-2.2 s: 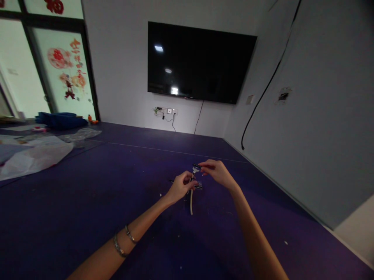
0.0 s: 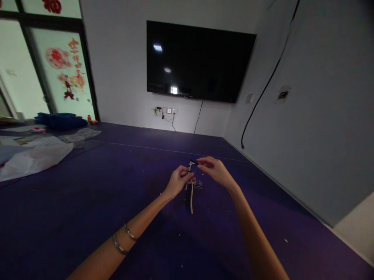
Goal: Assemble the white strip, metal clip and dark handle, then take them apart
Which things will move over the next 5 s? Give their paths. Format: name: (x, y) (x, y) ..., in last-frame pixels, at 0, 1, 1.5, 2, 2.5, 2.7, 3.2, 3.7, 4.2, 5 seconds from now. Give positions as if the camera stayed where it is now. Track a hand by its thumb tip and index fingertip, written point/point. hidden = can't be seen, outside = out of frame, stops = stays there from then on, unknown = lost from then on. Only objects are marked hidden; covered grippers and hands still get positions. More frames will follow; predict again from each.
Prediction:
dark and silver razor handle: (189, 173) (185, 171) (183, 191) (181, 193) (186, 193) stops
dark razor cartridge: (172, 181) (172, 181) (172, 181) (172, 181) (173, 181) (173, 181) (173, 180) (184, 174) (197, 176) (198, 182)
left hand: (194, 173)/(190, 172) (184, 162)/(185, 164) (174, 160)/(173, 162) (174, 163)/(175, 164) (168, 179)/(171, 177) (169, 180)/(172, 178) (170, 180)/(173, 181) (181, 174)/(184, 175) (194, 176)/(197, 177) (198, 187)/(198, 180)
right hand: (200, 166)/(196, 162) (186, 174)/(191, 184) (186, 192)/(189, 197) (185, 192)/(189, 196) (198, 184)/(203, 189) (200, 184)/(204, 190) (202, 185)/(205, 191) (203, 177)/(200, 176) (201, 176)/(199, 177) (203, 181)/(201, 181)

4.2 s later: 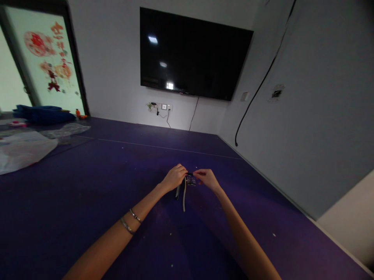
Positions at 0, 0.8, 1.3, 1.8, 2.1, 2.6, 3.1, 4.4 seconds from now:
dark and silver razor handle: (178, 192) (178, 192) (178, 192) (178, 192) (178, 192) (178, 192) (183, 189) (236, 196)
left hand: (187, 174)/(190, 175) (191, 185)/(191, 177) (191, 185)/(191, 178) (191, 185)/(191, 179) (189, 182)/(191, 174) (180, 188)/(175, 189) (184, 191)/(179, 190) (190, 195)/(183, 195)
right hand: (194, 174)/(192, 175) (196, 179)/(194, 178) (195, 180)/(193, 180) (195, 181)/(193, 181) (200, 180)/(198, 180) (205, 184)/(203, 184) (205, 186)/(202, 186) (233, 192)/(233, 192)

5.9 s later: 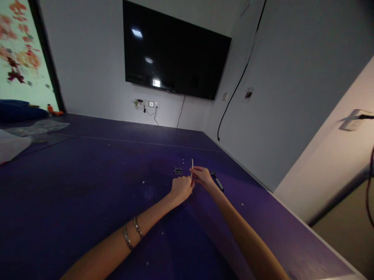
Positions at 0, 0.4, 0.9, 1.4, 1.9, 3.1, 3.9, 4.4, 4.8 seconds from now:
long white strip: (192, 171) (223, 175) (227, 185) stops
clear clip holding metal blades: (178, 171) (178, 171) (179, 172) (179, 172) (179, 172) (220, 175) (228, 181) stops
left hand: (193, 182)/(189, 182) (187, 173)/(183, 175) (178, 175)/(178, 166) (176, 175)/(177, 168) (176, 173)/(179, 167) (192, 178)/(189, 168) (188, 183)/(185, 174) (177, 174)/(175, 168) (150, 172)/(149, 167)
right hand: (191, 169)/(191, 169) (220, 171)/(220, 172) (224, 180)/(224, 182) (222, 177)/(224, 180) (223, 172)/(224, 174) (221, 181)/(216, 170) (234, 186)/(224, 175) (219, 175)/(213, 168) (189, 176)/(188, 169)

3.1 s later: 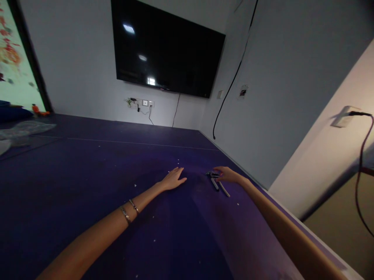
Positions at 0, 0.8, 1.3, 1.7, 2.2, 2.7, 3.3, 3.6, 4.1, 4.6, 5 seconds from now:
dark and silver razor handle: (214, 182) (214, 182) (214, 182) (214, 182) (214, 182) (214, 182) (214, 182) (214, 182) (213, 180) (205, 175) (178, 169)
clear clip holding metal blades: (216, 175) (224, 180) stops
left hand: (187, 179)/(184, 169) (184, 184)/(180, 175) (172, 175)/(170, 169) (144, 174)/(142, 169) (138, 177)/(137, 171) (137, 178)/(137, 173) (136, 179)/(136, 173) (136, 179)/(136, 173) (135, 179)/(136, 173) (144, 172)/(146, 171) (179, 168)/(178, 176)
right hand: (217, 180)/(212, 170) (229, 185)/(220, 174) (214, 174)/(208, 167) (184, 176)/(183, 169) (180, 180)/(183, 174) (180, 180)/(182, 175) (194, 172)/(192, 169) (215, 175)/(214, 176) (216, 184)/(215, 184) (207, 178)/(206, 179) (183, 173)/(181, 175)

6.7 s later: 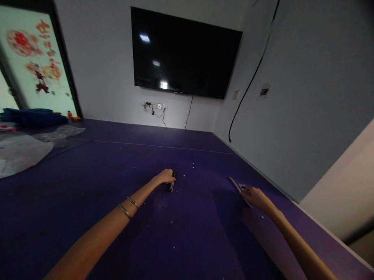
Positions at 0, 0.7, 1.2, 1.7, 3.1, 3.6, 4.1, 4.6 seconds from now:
long white strip: (240, 191) (220, 188) (183, 184) (179, 186) stops
clear clip holding metal blades: (244, 187) (244, 187) (244, 187) (244, 187) (244, 187) (216, 179) (188, 180) (187, 181)
right hand: (241, 193)/(244, 197) (219, 189)/(222, 195) (183, 186)/(185, 189) (180, 185)/(183, 188) (249, 191)/(240, 184) (218, 183)/(213, 176) (191, 184)/(186, 178) (190, 185)/(185, 177)

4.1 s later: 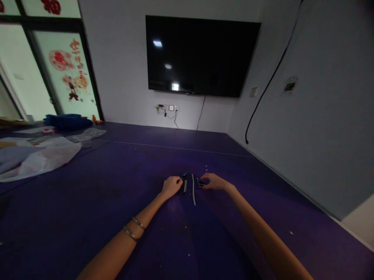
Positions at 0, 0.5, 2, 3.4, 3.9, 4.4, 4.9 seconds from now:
dark and silver razor handle: (185, 185) (185, 185) (185, 185) (185, 185) (187, 185) (181, 175) (173, 172)
left hand: (181, 179)/(180, 185) (181, 179)/(181, 185) (174, 179)/(172, 174) (187, 178)/(183, 178) (190, 179)/(187, 179) (184, 168)/(183, 173) (176, 167)/(176, 169)
right hand: (205, 188)/(199, 181) (203, 188)/(198, 180) (214, 187)/(211, 183) stops

